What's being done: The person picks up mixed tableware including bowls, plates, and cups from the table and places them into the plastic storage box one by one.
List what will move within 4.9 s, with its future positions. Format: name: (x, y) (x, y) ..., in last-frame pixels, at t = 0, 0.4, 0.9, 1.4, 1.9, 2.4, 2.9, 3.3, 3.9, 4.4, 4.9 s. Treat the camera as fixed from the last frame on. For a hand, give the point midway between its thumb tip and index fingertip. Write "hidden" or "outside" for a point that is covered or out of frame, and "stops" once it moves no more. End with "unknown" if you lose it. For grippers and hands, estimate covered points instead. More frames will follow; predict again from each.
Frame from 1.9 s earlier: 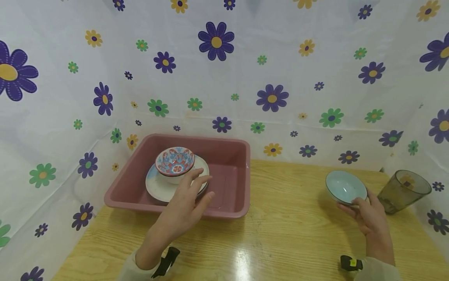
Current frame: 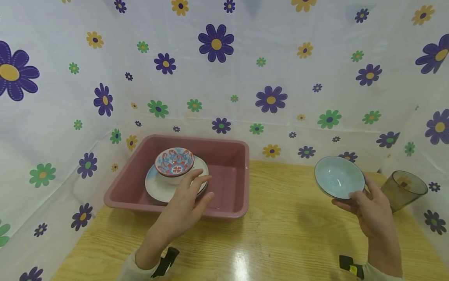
light blue bowl: (339, 178) (335, 178) (325, 180) (313, 183) (309, 182) (305, 181) (297, 180) (292, 184) (275, 194) (271, 200) (269, 206)
right hand: (339, 177) (337, 176) (327, 177) (316, 178) (311, 178) (308, 177) (301, 176) (297, 179) (282, 186) (278, 189) (275, 193)

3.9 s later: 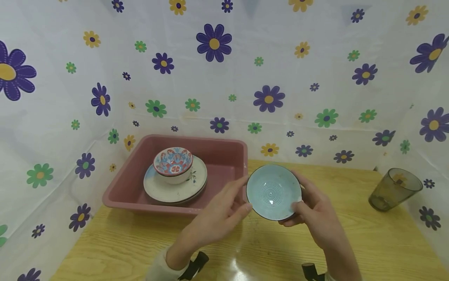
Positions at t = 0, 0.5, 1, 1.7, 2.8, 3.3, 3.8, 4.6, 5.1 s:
light blue bowl: (274, 192) (269, 199) (268, 204) (262, 203) (218, 166) (190, 152) (176, 151) (167, 153) (169, 154)
left hand: (242, 187) (241, 184) (241, 187) (237, 185) (194, 160) (168, 156) (157, 155) (149, 153) (151, 152)
right hand: (280, 184) (276, 188) (274, 191) (268, 190) (269, 190) (273, 189) stops

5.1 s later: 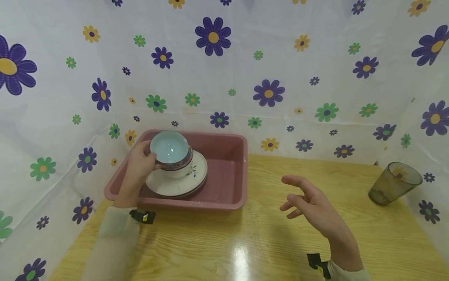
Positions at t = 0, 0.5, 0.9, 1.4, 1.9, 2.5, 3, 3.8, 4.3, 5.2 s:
left hand: (152, 147) (155, 147) (154, 147) (151, 147) (151, 148) (152, 152) (150, 151) (156, 149) (178, 156) unknown
right hand: (273, 184) (275, 183) (275, 183) (275, 183) (276, 183) (275, 183) (275, 184) (273, 186) (270, 185) (283, 178)

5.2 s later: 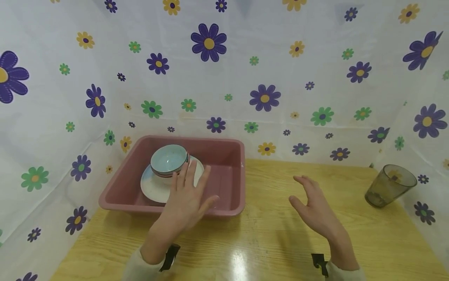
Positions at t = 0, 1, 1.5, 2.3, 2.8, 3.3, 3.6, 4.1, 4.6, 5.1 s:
smoky transparent cup: (390, 186) (390, 186) (390, 186) (389, 186) (388, 185) (388, 184) (388, 185) (384, 183) (383, 177) (379, 169)
right hand: (281, 183) (351, 177) (386, 181) (380, 179) (377, 182) (377, 181) (377, 182) (373, 180) (371, 173) (364, 166)

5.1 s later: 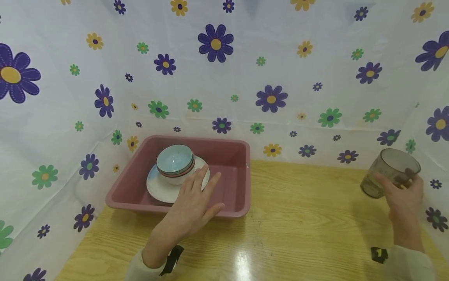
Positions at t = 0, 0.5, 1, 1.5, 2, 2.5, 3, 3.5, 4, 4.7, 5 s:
smoky transparent cup: (389, 173) (385, 167) (380, 168) (375, 169) (369, 170) (366, 172) (363, 172) (356, 172) (348, 171) (318, 180) (302, 186)
right hand: (373, 169) (369, 163) (363, 164) (359, 165) (354, 167) (351, 169) (344, 169) (339, 169) (329, 169) (303, 180) (290, 186)

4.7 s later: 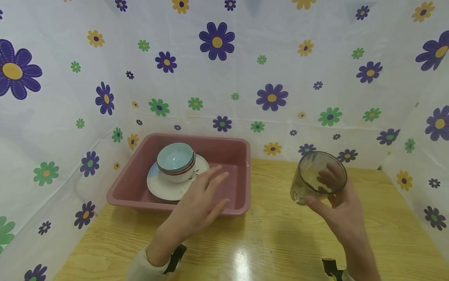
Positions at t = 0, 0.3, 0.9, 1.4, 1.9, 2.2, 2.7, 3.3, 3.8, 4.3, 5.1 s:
smoky transparent cup: (318, 178) (302, 184) (289, 192) (280, 201) (271, 212) (267, 217) (264, 222) (250, 207) (234, 177) (228, 158) (224, 157)
left hand: (222, 183) (227, 188) (238, 196) (245, 202) (246, 206) (245, 209) (244, 211) (234, 197) (221, 178) (219, 163) (215, 154)
right hand: (303, 178) (290, 184) (277, 192) (267, 199) (262, 207) (263, 208) (261, 210) (266, 200) (267, 198) (264, 199) (258, 210)

